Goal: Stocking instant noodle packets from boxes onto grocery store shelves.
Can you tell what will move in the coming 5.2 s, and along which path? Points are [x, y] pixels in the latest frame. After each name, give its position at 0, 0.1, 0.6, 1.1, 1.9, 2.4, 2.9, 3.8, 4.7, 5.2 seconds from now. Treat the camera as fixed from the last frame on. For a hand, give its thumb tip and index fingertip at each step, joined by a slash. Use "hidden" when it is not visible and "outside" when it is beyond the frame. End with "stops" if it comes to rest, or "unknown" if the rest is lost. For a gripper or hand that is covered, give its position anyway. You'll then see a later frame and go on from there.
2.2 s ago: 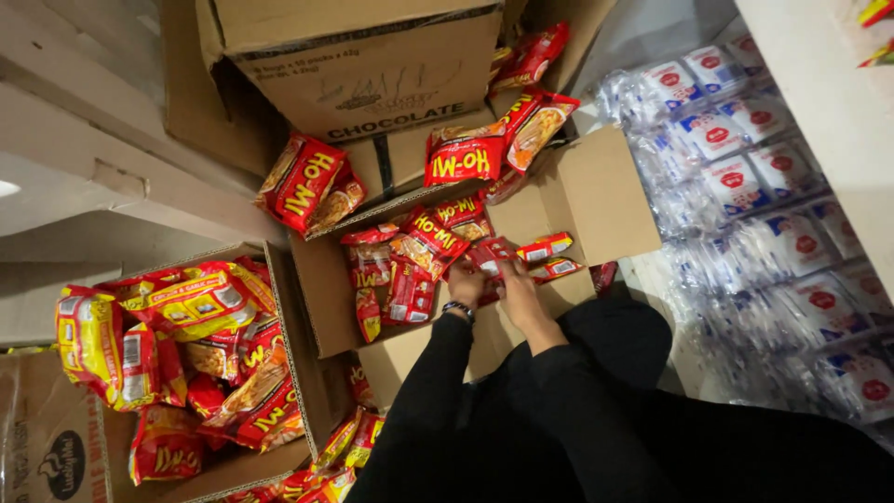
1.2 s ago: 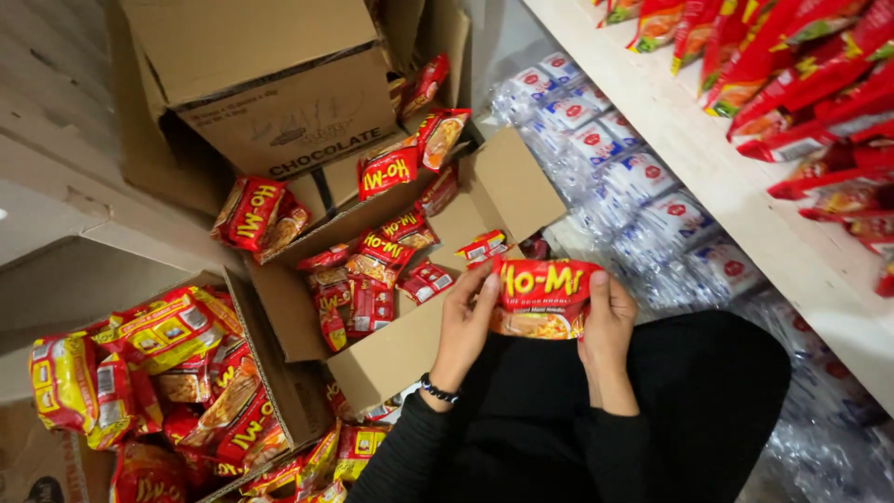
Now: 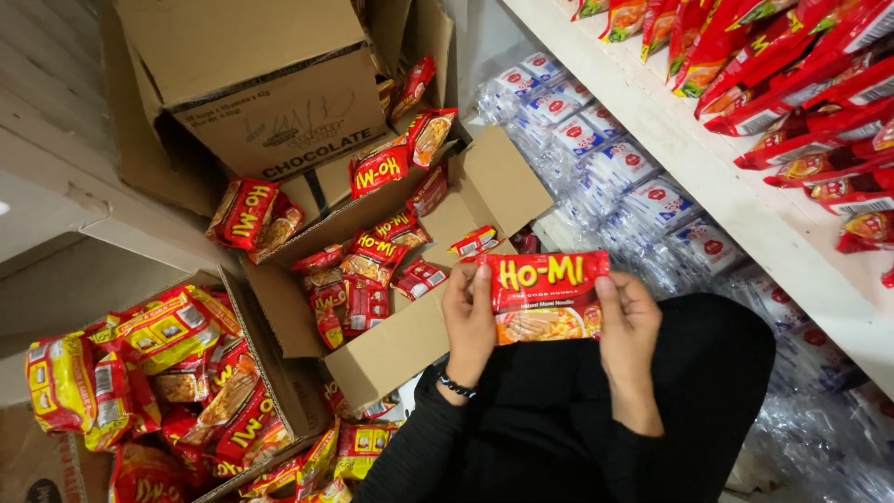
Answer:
red Ho-Mi noodle packet: [545, 296] [551, 295] [682, 317] hidden hidden hidden outside hidden hidden hidden
red Ho-Mi noodle packet: [418, 278] [418, 278] [418, 278] [418, 278] [418, 278] [418, 278] [418, 278] [418, 278] [436, 271] [451, 272]
left hand: [480, 270]/[488, 275] [489, 267]/[494, 272] [641, 294]/[640, 245] unknown
right hand: [604, 281]/[597, 280] [617, 281]/[608, 279] [755, 351]/[798, 307] outside unknown

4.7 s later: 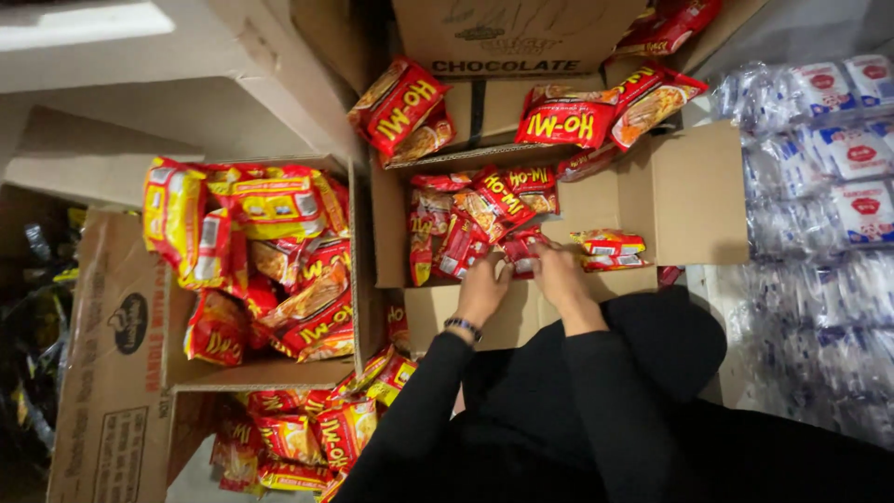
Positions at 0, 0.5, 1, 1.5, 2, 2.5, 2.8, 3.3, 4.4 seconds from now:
red Ho-Mi noodle packet: [524, 251] [532, 250] [535, 244] [574, 264] [604, 293] [638, 303] [663, 302] [663, 309] [683, 321]
left hand: [508, 264]/[502, 253] [528, 257]/[496, 242] [491, 248]/[490, 232] [517, 247]/[518, 229] [554, 262]/[550, 263] [587, 284]/[586, 277] [609, 293]/[610, 281] [607, 305]/[606, 301] [652, 350]/[649, 328]
right hand: [538, 258]/[535, 248] [528, 277]/[537, 254] [559, 269]/[548, 236] [593, 290]/[629, 262] [675, 278]/[648, 258] [727, 283]/[682, 262] [749, 286]/[705, 263] [748, 288]/[727, 290] [738, 285]/[718, 282]

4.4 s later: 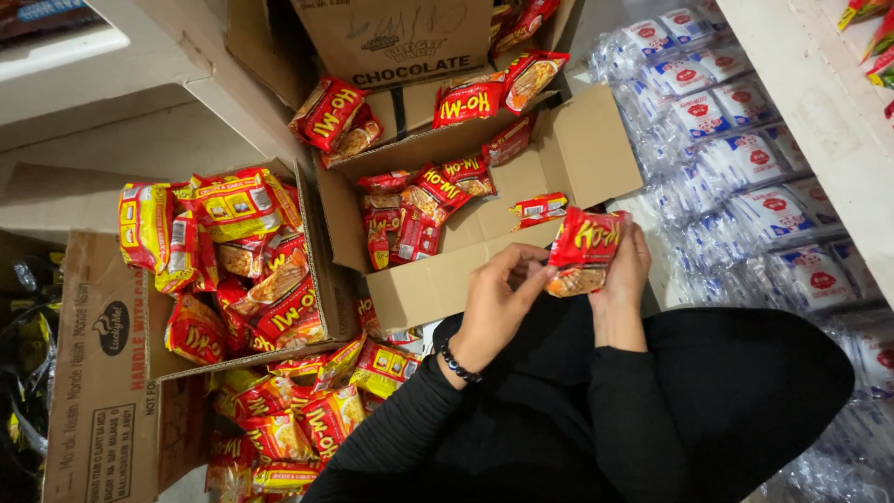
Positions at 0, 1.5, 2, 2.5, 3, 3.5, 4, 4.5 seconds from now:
red Ho-Mi noodle packet: [585, 251] [553, 256] [668, 284] outside hidden hidden hidden hidden
left hand: [549, 270]/[543, 253] [497, 228]/[507, 234] [611, 218]/[612, 237] unknown
right hand: [632, 218]/[618, 220] [613, 232]/[588, 235] [737, 304]/[757, 251] outside unknown

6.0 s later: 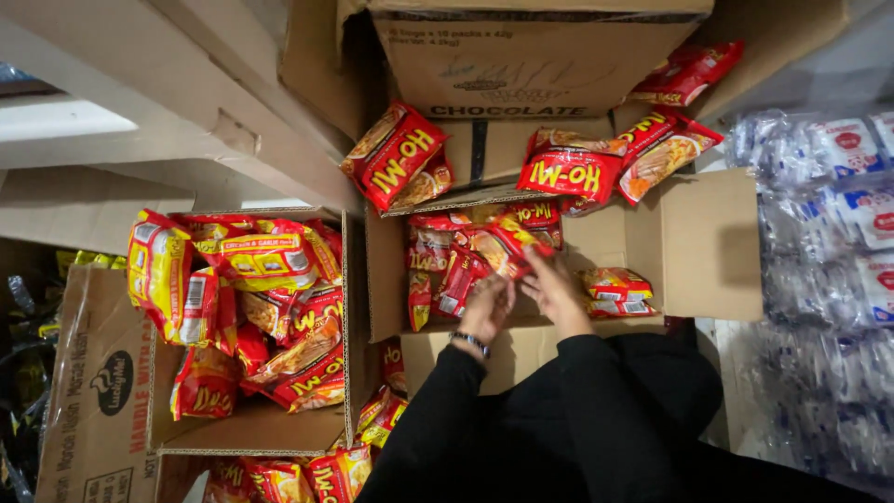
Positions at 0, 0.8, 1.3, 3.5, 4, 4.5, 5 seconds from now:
red Ho-Mi noodle packet: [508, 247] [673, 365] outside hidden hidden hidden hidden
red Ho-Mi noodle packet: [460, 284] [460, 284] [460, 284] [460, 284] [460, 284] [496, 273] [493, 258]
left hand: [500, 279]/[497, 274] [650, 322]/[664, 317] outside unknown
right hand: [529, 250]/[539, 248] [755, 359]/[710, 326] outside unknown

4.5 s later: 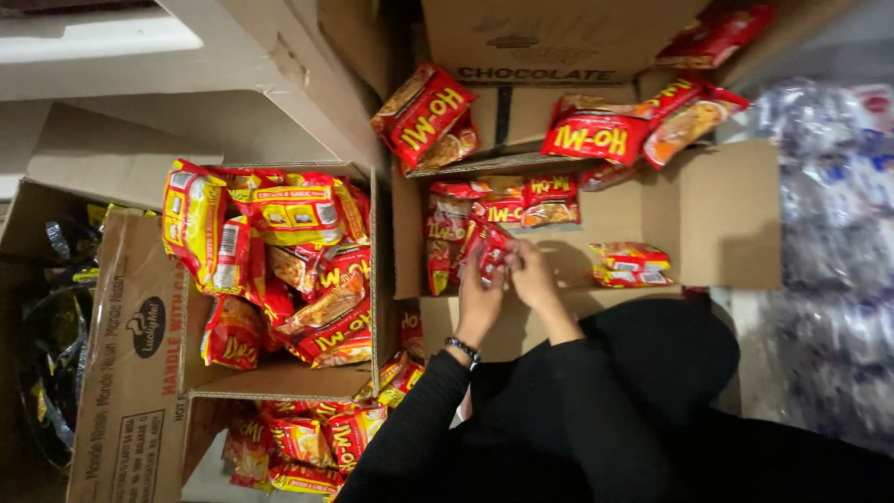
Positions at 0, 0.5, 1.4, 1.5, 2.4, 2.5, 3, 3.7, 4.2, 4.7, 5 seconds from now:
red Ho-Mi noodle packet: [487, 253] [487, 243] [547, 264] [548, 266] [556, 289] [557, 290] [558, 300] [538, 242] [533, 239] [549, 250] [552, 253]
left hand: [500, 268]/[488, 246] [480, 242]/[463, 223] [527, 231]/[535, 228] [531, 235]/[538, 230] [545, 253]/[549, 243] [545, 254]/[549, 244] [552, 259]/[556, 249] [479, 216]/[490, 209] [472, 213]/[483, 207] [491, 222]/[501, 216] [497, 224]/[508, 222]
right hand: [512, 255]/[506, 244] [506, 270]/[502, 254] [567, 253]/[559, 231] [576, 248]/[566, 229] [603, 250]/[587, 242] [603, 250]/[587, 243] [597, 250]/[583, 245] [545, 286]/[529, 271] [537, 292]/[527, 288] [576, 270]/[565, 247] [579, 268]/[568, 249]

